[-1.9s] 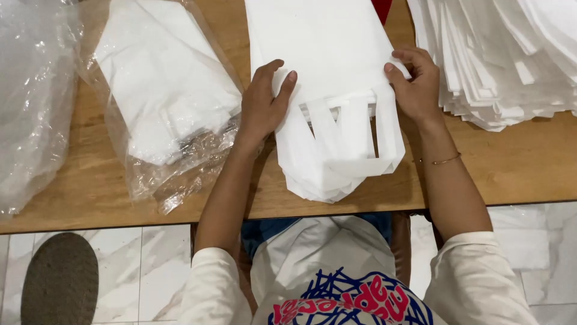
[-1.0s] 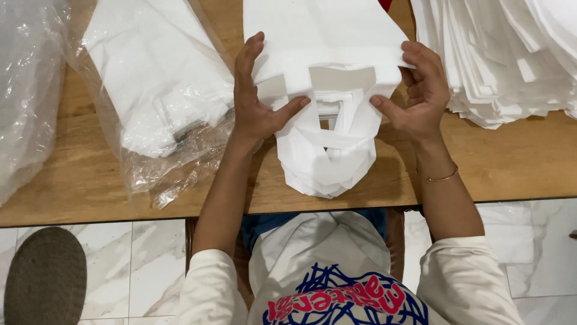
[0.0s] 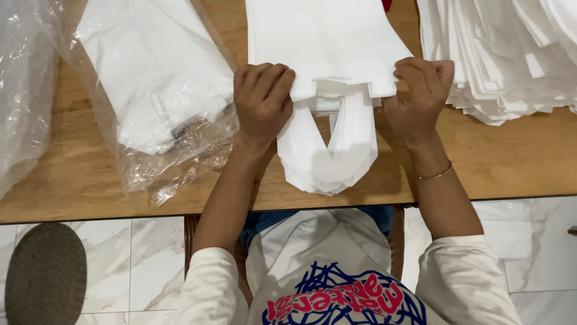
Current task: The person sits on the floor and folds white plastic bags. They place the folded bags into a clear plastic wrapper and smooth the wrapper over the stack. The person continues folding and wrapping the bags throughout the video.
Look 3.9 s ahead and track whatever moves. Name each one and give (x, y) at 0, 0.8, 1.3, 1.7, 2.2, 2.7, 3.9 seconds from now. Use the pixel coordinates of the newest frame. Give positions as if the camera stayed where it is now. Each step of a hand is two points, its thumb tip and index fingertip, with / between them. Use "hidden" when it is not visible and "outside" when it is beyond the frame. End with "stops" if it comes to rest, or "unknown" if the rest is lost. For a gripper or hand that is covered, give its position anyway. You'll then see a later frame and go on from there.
white bag with handles: (325, 41) (339, 41) (319, 17) (310, 39) (308, 44) (297, 45) (319, 48)
left hand: (275, 76)/(291, 74) (310, 79)/(268, 63) (357, 76)/(374, 64) (328, 95)/(345, 89) (336, 98)/(345, 99) (363, 73)/(357, 82) (293, 45)/(304, 54)
right hand: (397, 76)/(393, 73) (418, 55)/(423, 49) (381, 48)/(390, 27) (426, 27)/(410, 31) (396, 52)/(407, 35) (359, 112)/(365, 74) (387, 48)/(364, 62)

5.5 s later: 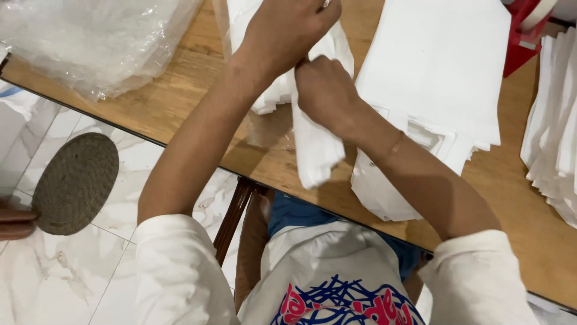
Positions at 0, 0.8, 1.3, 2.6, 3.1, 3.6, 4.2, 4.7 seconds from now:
white bag with handles: (314, 113) (279, 37) (284, 38) (284, 36) (281, 42) (279, 39) (278, 42) (279, 48)
clear plastic wrapper with white bags: (275, 59) (279, 46) (292, 55) (287, 49) (282, 59) (275, 59) (281, 57) (280, 62)
left hand: (291, 14)/(315, 14) (303, 83)/(323, 75) (295, 98)/(299, 95) (290, 129)/(296, 109) (220, 105)/(234, 102) (209, 94)/(218, 86) (278, 97)/(289, 102) (267, 106)/(276, 109)
right hand: (319, 84)/(311, 76) (320, 18)/(311, 18) (282, 65)/(275, 49) (260, 58)/(273, 38) (287, 145)/(280, 114) (284, 143)/(278, 101) (263, 71)/(271, 39) (281, 85)/(293, 57)

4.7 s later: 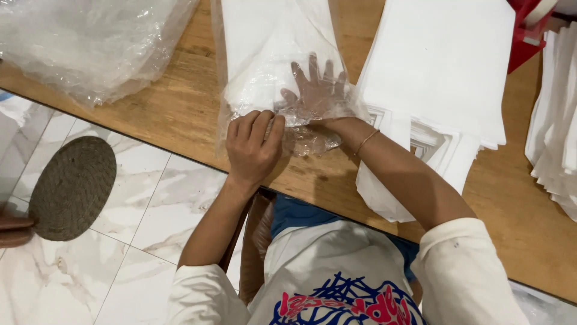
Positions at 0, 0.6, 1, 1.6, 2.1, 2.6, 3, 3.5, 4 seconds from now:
white bag with handles: (279, 52) (293, 43) stops
white bag with handles: (439, 61) (439, 61) (439, 61) (450, 70) (458, 66) (470, 55) (478, 57) (483, 65) (482, 72)
left hand: (271, 114)/(280, 117) (333, 155)/(341, 142) (448, 105)/(447, 66) (411, 80)/(392, 61) (412, 75)/(396, 64) (410, 86)/(417, 62) (403, 76)/(414, 66) (427, 87)/(440, 91) (413, 89)/(421, 89)
right hand: (281, 89)/(294, 61) (358, 170)/(341, 131) (499, 100)/(505, 89) (499, 115)/(512, 105) (523, 116)/(543, 105) (551, 120)/(567, 104) (526, 136)/(564, 108) (535, 122)/(555, 123) (528, 123)/(544, 132)

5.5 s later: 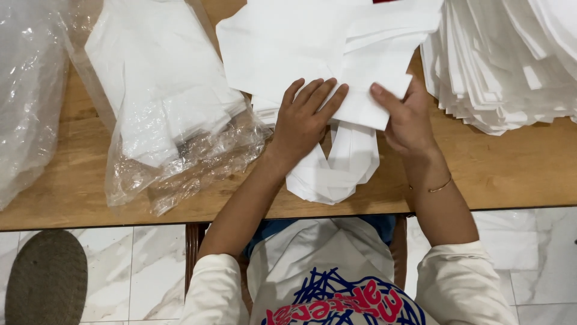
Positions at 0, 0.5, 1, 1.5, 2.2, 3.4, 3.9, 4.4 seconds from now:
white bag with handles: (320, 52) (315, 63) (311, 61) (302, 57) (342, 61) (350, 69) (356, 80) (351, 74)
left hand: (326, 101)/(345, 87) (326, 111)/(344, 110) (334, 92)/(342, 99) (362, 73)/(361, 74) (286, 58)/(294, 61) (343, 88)/(318, 84) (335, 72)/(318, 71) (322, 74)/(303, 64)
right hand: (378, 81)/(380, 66) (412, 57)/(431, 40) (393, 83)/(401, 66) (373, 88)/(377, 83) (432, 70)/(447, 60) (411, 77)/(402, 78) (422, 73)/(417, 79) (405, 75)/(418, 73)

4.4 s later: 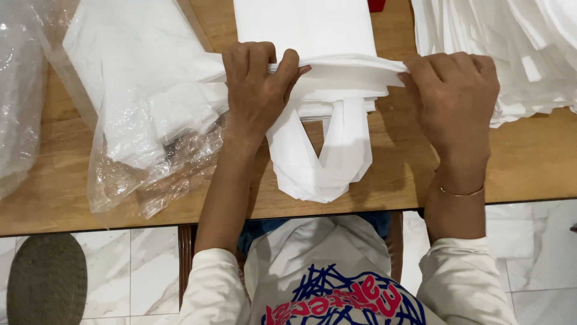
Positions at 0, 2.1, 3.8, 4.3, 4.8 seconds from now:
white bag with handles: (341, 67) (183, 136) (149, 90) (147, 91) (144, 91)
clear plastic wrapper with white bags: (138, 99) (130, 118) (155, 107) (151, 108) (148, 110)
left hand: (309, 67)/(289, 56) (94, 78)/(100, 83) (163, 144)/(163, 132) (147, 165)/(153, 155) (187, 172)/(173, 153)
right hand: (397, 66)/(411, 64) (177, 116)/(147, 81) (186, 139)/(165, 105) (186, 113)/(169, 112) (184, 152)/(164, 111)

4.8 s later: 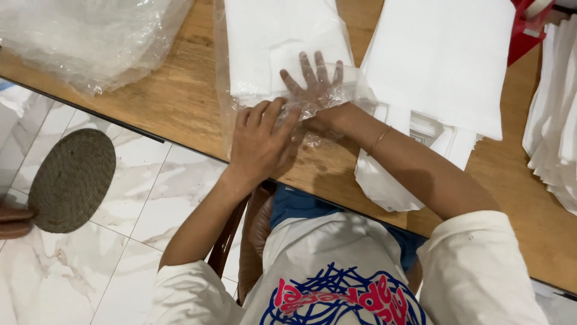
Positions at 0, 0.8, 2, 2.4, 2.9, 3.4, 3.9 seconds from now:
white bag with handles: (287, 47) (307, 35) stops
white bag with handles: (440, 59) (440, 59) (440, 59) (440, 59) (443, 70) (458, 60) (465, 57)
clear plastic wrapper with white bags: (287, 63) (297, 53) stops
left hand: (296, 129)/(299, 107) (426, 83)/(416, 48) (408, 83)/(396, 62) (410, 85)/(400, 64) (414, 78)/(407, 66) (406, 103)/(425, 75) (413, 74)/(424, 79)
right hand: (281, 113)/(282, 71) (487, 102)/(495, 90) (487, 113)/(502, 102) (493, 111)/(506, 99) (490, 116)/(504, 100) (533, 106)/(549, 103) (515, 131)/(536, 105)

